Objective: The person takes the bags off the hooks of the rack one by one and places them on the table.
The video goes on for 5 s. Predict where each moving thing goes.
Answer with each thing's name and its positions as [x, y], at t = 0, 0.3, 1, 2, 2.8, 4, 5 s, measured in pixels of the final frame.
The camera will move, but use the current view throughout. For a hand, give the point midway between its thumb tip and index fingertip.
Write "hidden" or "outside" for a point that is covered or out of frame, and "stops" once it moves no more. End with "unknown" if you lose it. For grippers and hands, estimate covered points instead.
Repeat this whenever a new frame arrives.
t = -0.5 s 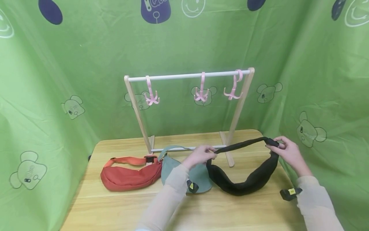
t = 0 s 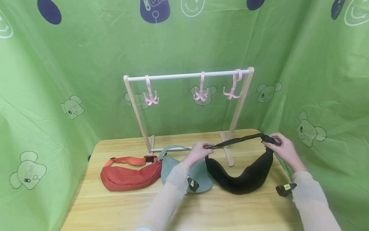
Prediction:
left hand: [223, 148] [220, 146] [219, 148] [225, 148] [228, 150] [228, 154] [221, 159]
right hand: [274, 140] [272, 139] [270, 140] [272, 140] [273, 141] [272, 145] [271, 147]

